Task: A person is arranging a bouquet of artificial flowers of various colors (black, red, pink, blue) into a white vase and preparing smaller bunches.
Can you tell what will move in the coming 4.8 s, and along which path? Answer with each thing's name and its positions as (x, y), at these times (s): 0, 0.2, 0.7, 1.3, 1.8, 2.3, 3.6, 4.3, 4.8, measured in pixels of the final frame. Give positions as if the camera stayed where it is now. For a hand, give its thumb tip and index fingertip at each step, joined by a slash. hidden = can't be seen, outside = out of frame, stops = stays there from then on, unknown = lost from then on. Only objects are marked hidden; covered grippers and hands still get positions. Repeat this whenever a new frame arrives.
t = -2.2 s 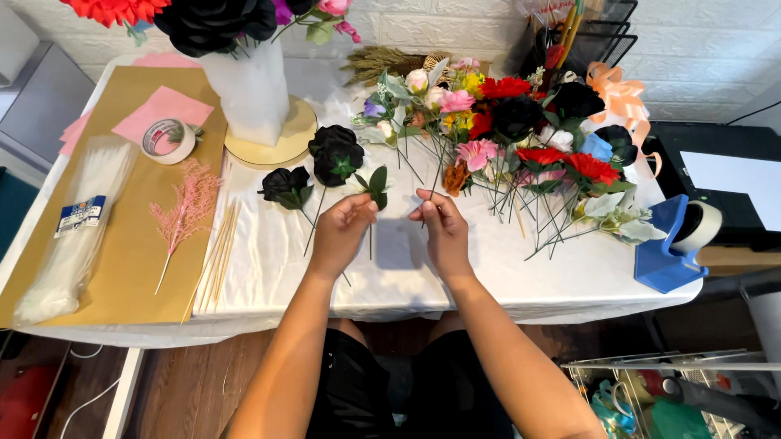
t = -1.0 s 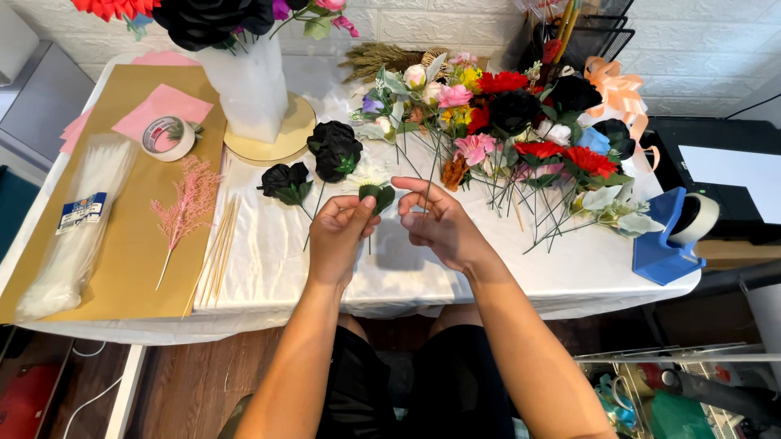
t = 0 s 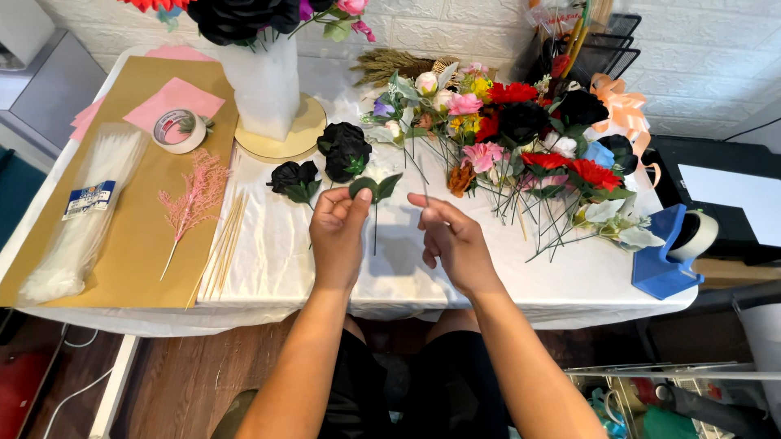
green leaf sprig: (375, 188) (369, 181) (383, 167) (387, 170) (397, 178) (413, 198) (462, 202) (421, 209) (433, 203)
thin green wire stem: (406, 234) (400, 240) (398, 215) (401, 215) (406, 215) (416, 225) (452, 244) (434, 230) (444, 225)
black rose head: (347, 159) (347, 159) (347, 159) (347, 159) (347, 159) (347, 159) (347, 148) (360, 147) (406, 155)
left hand: (366, 193)/(358, 192) (357, 184)/(348, 186) (376, 177)/(364, 177) (380, 180)/(368, 178) (400, 197)/(388, 182) (419, 207)/(413, 201) (365, 153)/(329, 166) (356, 170)/(349, 158) (389, 182)/(386, 173)
right hand: (430, 211)/(413, 198) (413, 257)/(399, 223) (409, 235)/(396, 203) (411, 236)/(399, 203) (415, 224)/(406, 216) (418, 229)/(414, 224) (461, 227)/(456, 216) (433, 234)/(432, 224) (443, 233)/(443, 222)

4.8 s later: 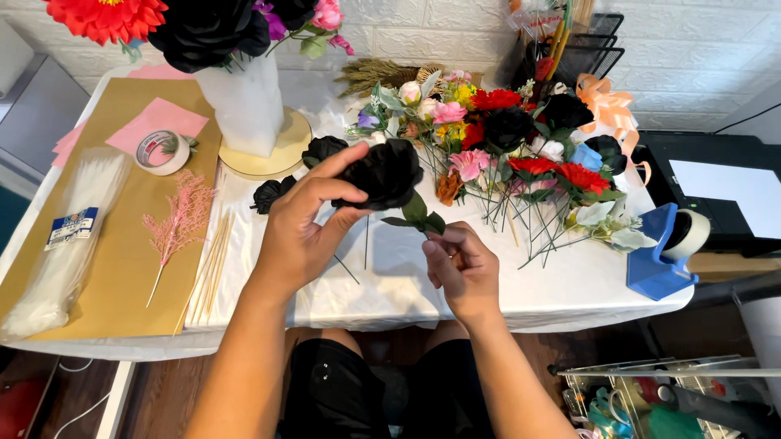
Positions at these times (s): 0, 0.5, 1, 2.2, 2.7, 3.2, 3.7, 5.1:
green leaf sprig: (417, 217) (414, 228) (414, 229) (382, 193) (390, 205) (385, 219) (402, 228) (399, 244)
thin green wire stem: (430, 239) (425, 243) (424, 245) (388, 215) (390, 224) (386, 249) (364, 265) hidden
black rose head: (382, 174) (395, 186) (401, 190) (377, 152) (380, 164) (384, 172) (419, 184) (436, 202)
left hand: (365, 203)/(361, 194) (374, 214)/(375, 209) (381, 213)/(381, 208) (389, 183)/(332, 130) (391, 193)/(358, 145) (390, 201)/(379, 178) (404, 213)/(389, 192) (405, 218)/(413, 213)
right hand: (429, 247)/(429, 236) (426, 252)/(426, 242) (425, 251)/(425, 241) (388, 210)/(389, 200) (393, 206)/(395, 198) (394, 214)/(396, 209) (408, 207)/(441, 156) (404, 221)/(421, 205)

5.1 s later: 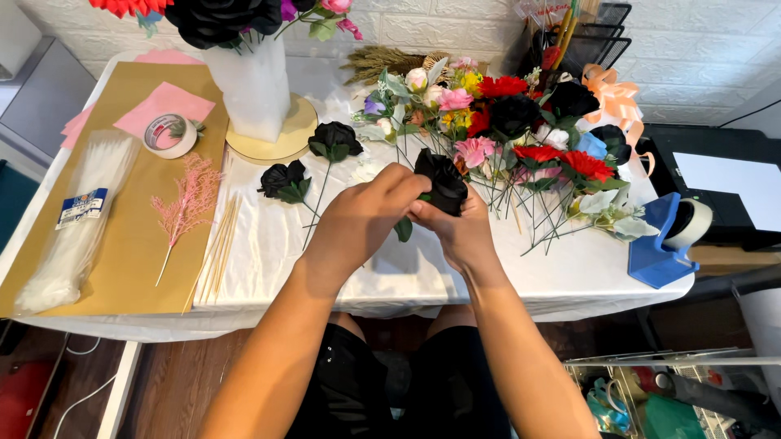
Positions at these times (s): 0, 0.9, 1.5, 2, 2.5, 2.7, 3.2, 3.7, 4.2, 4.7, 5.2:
green leaf sprig: (404, 226) (415, 203) (420, 203) (417, 195) (409, 192) (399, 170) (372, 181) hidden hidden hidden hidden
thin green wire stem: hidden (398, 212) (404, 214) (404, 207) (399, 202) (391, 180) (387, 219) (482, 185) (519, 186) hidden hidden
black rose head: (442, 182) (455, 188) (465, 192) (450, 186) (438, 183) (418, 154) (376, 149) (509, 104) (570, 102) stops
black rose with stem and leaves: (283, 180) (283, 180) (283, 180) (283, 180) (283, 180) (283, 180) (283, 180) (283, 180) (283, 180) (283, 180) (310, 162)
left hand: (411, 199)/(419, 193) (394, 219)/(393, 215) (395, 217)/(403, 216) (394, 208)/(401, 209) (392, 204)/(397, 206) (391, 188)/(393, 190) (387, 184)/(390, 189) (382, 224)/(379, 218) (343, 218)/(339, 214) (321, 220)/(303, 226) (350, 206)/(332, 204)
right hand: (409, 205)/(426, 189) (417, 207)/(441, 197) (439, 219)/(453, 212) (430, 210)/(439, 208) (421, 206)/(429, 199) (418, 192)/(438, 161) (384, 224)/(382, 217) (472, 193)/(475, 184) (522, 179)/(527, 174) (516, 184)/(532, 178) (373, 248)/(372, 227)

